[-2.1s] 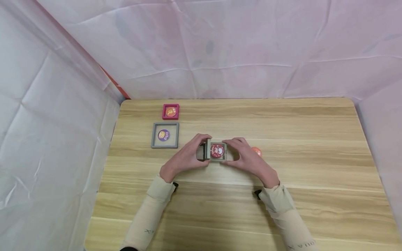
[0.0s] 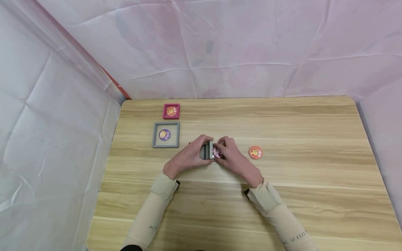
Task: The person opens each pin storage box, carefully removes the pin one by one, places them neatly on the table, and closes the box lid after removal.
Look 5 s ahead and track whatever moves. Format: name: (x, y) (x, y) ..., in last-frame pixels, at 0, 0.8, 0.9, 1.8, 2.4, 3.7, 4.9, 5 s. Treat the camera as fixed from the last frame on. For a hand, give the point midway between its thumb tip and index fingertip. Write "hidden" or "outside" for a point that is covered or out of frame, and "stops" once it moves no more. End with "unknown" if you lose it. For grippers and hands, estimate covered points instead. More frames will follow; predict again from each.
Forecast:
dark red round pin: (217, 151) (217, 152) (217, 152) (232, 150) (235, 152) (236, 150) hidden hidden
left hand: (219, 152) (219, 151) (219, 151) (219, 151) (219, 151) (222, 151) (227, 152) (228, 152)
right hand: (220, 151) (221, 152) (221, 153) (236, 151) (240, 153) (236, 145) (230, 146) (230, 146)

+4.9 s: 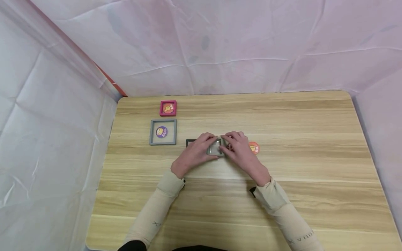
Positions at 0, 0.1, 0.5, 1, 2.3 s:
left hand: (225, 148) (225, 148) (226, 149) (227, 150) (177, 135)

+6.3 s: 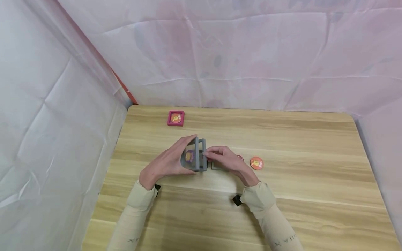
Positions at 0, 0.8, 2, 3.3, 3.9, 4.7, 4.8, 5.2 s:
large gray pin box: (195, 155) (195, 164) (189, 177) (189, 182) stops
purple round pin: (190, 156) (192, 164) (189, 177) (187, 182) (187, 183) (185, 183) (186, 183) (189, 184)
left hand: (201, 156) (194, 164) (174, 175) (177, 183) (180, 183) stops
right hand: (209, 156) (213, 168) (215, 185) (214, 190) (193, 184) (188, 186) (188, 186) (192, 185)

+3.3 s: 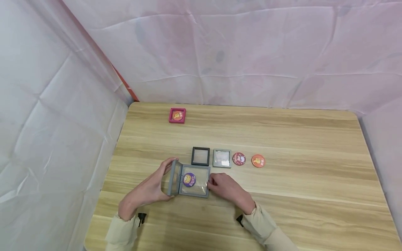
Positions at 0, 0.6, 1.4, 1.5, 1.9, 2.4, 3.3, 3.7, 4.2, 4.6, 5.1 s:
purple round pin: (189, 180) (189, 180) (187, 181) (187, 181) (191, 182) (199, 180) (216, 180) (224, 181) (233, 181) (242, 181) (255, 180)
right hand: (216, 188) (195, 181) (190, 183) (190, 183) (194, 183) (202, 183) (219, 183) (227, 184) (236, 185) (246, 184) (260, 182)

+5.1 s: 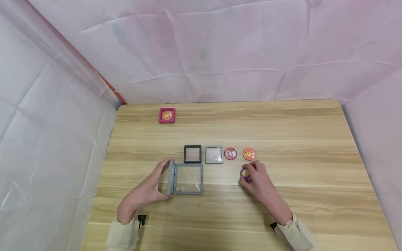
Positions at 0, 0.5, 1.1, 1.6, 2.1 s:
right hand: (251, 175) (255, 175) (254, 175) (249, 173) (232, 173)

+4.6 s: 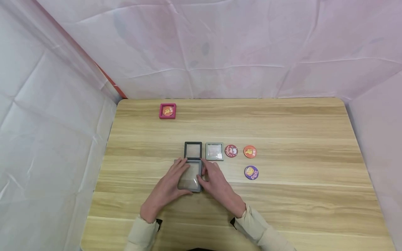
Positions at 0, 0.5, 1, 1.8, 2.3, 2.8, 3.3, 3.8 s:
left hand: (196, 182) (198, 184) (197, 184) (198, 186) (195, 178) (181, 158) (177, 142) (177, 128)
right hand: (205, 169) (206, 169) (207, 170) (207, 170) (207, 170) (205, 168) (197, 157) (192, 140)

